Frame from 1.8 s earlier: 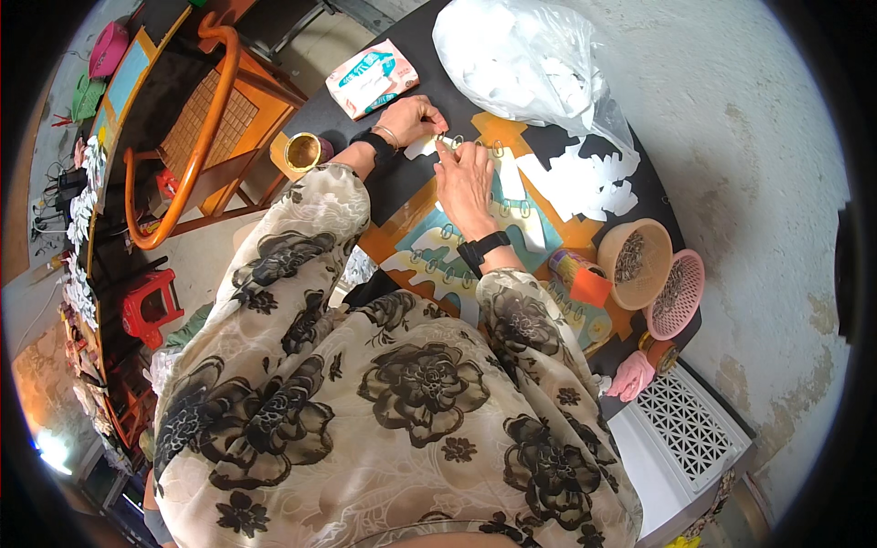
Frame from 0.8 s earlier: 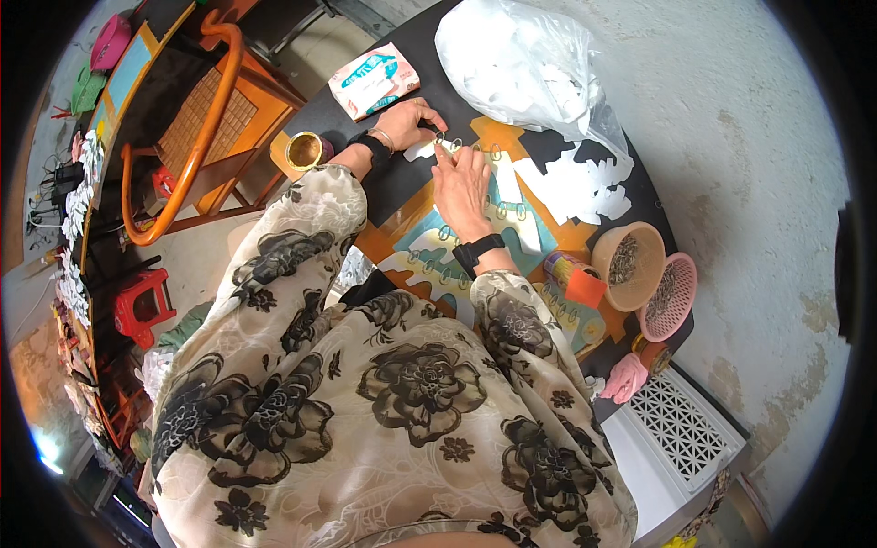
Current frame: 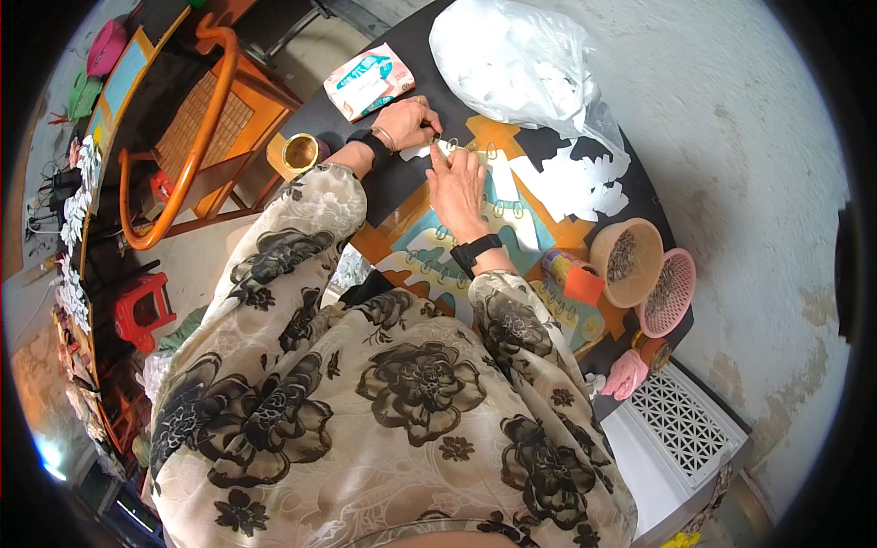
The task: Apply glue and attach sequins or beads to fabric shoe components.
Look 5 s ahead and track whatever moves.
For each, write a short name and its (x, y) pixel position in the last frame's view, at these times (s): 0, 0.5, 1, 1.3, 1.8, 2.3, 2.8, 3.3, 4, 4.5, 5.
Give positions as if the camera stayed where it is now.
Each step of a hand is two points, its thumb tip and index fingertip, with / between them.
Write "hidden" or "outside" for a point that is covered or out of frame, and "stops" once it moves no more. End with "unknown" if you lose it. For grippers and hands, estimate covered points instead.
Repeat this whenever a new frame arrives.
small bunch of metal rings: hidden hidden hidden hidden (462, 350) (493, 384) (617, 398) hidden hidden hidden hidden
left hand: (431, 134)/(437, 132) (432, 128)/(439, 123) (409, 163)/(416, 161) (413, 280)/(420, 273) (452, 356)/(460, 350) (491, 385)/(502, 380) (618, 401)/(627, 390) (653, 377)/(652, 363) (543, 388)/(546, 378) (537, 382)/(535, 376) (544, 388)/(539, 384)
right hand: (430, 174)/(435, 149) (426, 180)/(433, 153) (463, 284)/(454, 298) (658, 531)/(593, 544) outside outside outside outside (571, 428)/(575, 422) (562, 423)/(570, 417) (564, 423)/(571, 418)

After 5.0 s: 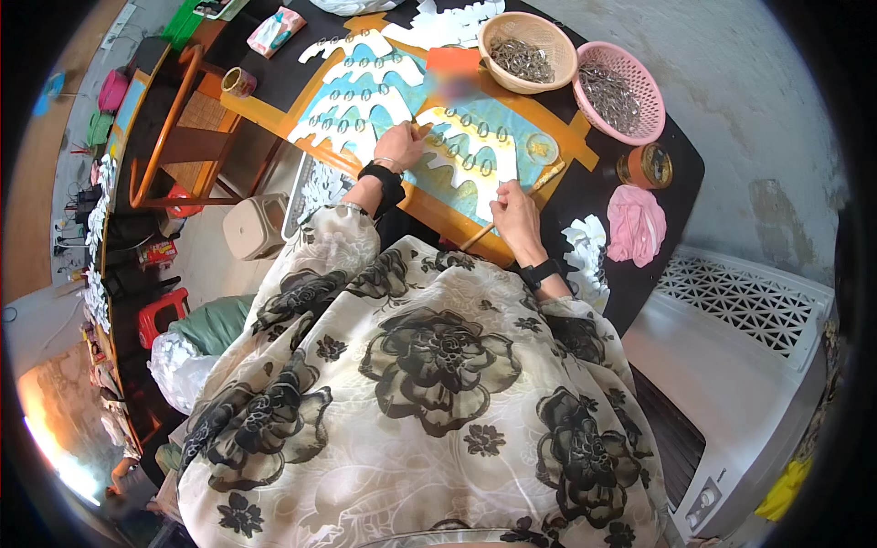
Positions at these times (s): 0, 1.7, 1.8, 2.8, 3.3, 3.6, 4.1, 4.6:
white fabric shoe piece with metal rings: (463, 164) (468, 172) (469, 172) (452, 195) stops
left hand: (420, 141)/(414, 142) (411, 143)/(413, 144) (408, 143)/(411, 145) (391, 175)/(395, 175) (404, 178)/(408, 175) (413, 184)/(415, 176) (418, 183)/(418, 175) (421, 182)/(419, 171)
right hand: (491, 203)/(500, 192) (509, 220)/(513, 208) (507, 220)/(511, 210) (431, 176)/(430, 166) stops

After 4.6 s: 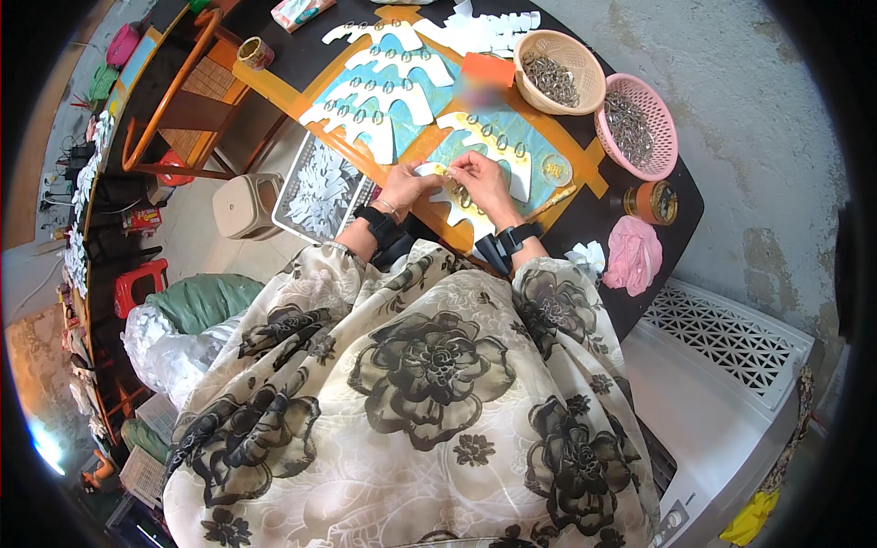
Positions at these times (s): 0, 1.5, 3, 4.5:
white fabric shoe piece with metal rings: (460, 199) (458, 200) (439, 206) (442, 198)
left hand: (445, 180)/(442, 169) (442, 179)/(441, 168) (422, 183)/(420, 177) (427, 179)/(428, 171)
right hand: (450, 170)/(452, 169) (449, 168)/(453, 167) (427, 175)/(432, 175) (433, 174)/(442, 165)

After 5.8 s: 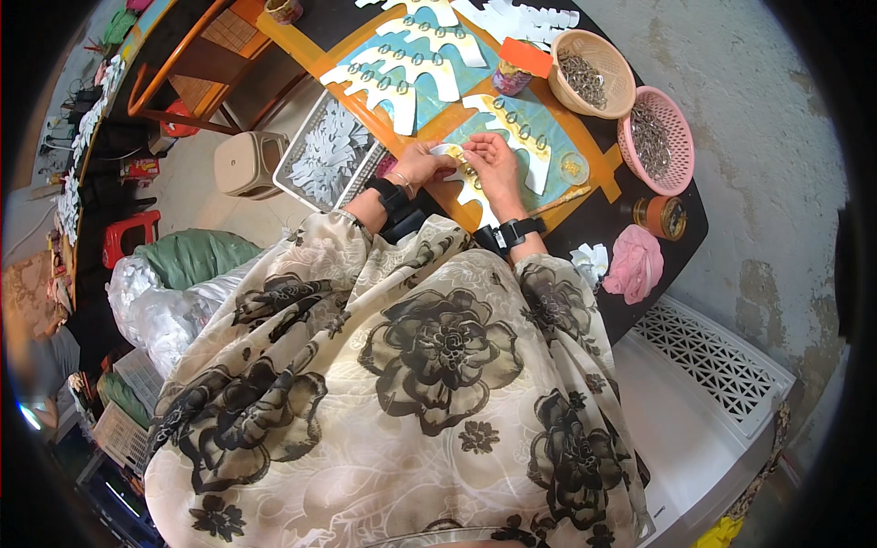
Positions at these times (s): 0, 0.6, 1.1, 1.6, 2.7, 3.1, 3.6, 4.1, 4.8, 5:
white fabric shoe piece with metal rings: (469, 179) (469, 182) (470, 181) (472, 180) (465, 176) (461, 176) (443, 151) (396, 122) (400, 128) (414, 131)
left hand: (456, 160)/(458, 151) (453, 163)/(456, 155) (457, 166)/(452, 147) (456, 161)/(452, 142) (452, 150)/(446, 132) (449, 153)/(443, 135) (422, 136)/(434, 116) (392, 115)/(410, 88) (394, 118)/(404, 110) (395, 119)/(406, 113)
right hand: (465, 153)/(473, 139) (463, 157)/(471, 138) (465, 157)/(474, 137) (469, 156)/(472, 144) (465, 153)/(467, 147) (454, 154)/(458, 150) (443, 141)/(443, 138) (403, 114)/(403, 111) (403, 123)/(405, 121) (413, 124)/(416, 118)

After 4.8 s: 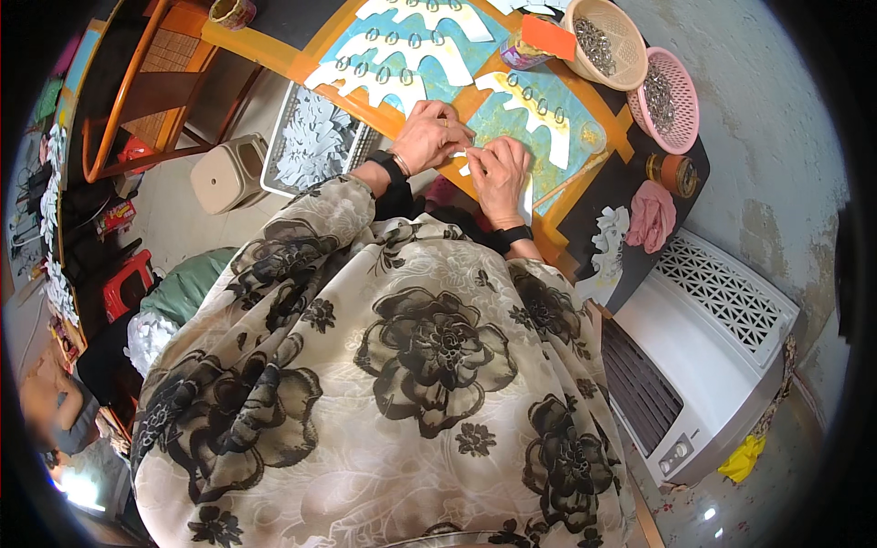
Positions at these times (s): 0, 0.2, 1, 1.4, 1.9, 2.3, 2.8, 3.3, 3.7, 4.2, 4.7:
left hand: (459, 149)/(470, 141) (458, 148)/(470, 142) (458, 151)/(468, 145) (458, 150)/(464, 147) (459, 150)/(462, 146) (458, 149)/(464, 146) (456, 148)/(465, 143) (465, 151)/(471, 142) (465, 152)/(489, 137) (464, 157)/(479, 139) (466, 156)/(478, 140)
right hand: (473, 157)/(477, 156) (484, 157)/(488, 152) (477, 156)/(479, 149) (477, 154)/(480, 152) (478, 155)/(479, 152) (477, 157)/(480, 142) (476, 153)/(480, 125) (478, 159)/(481, 152) stops

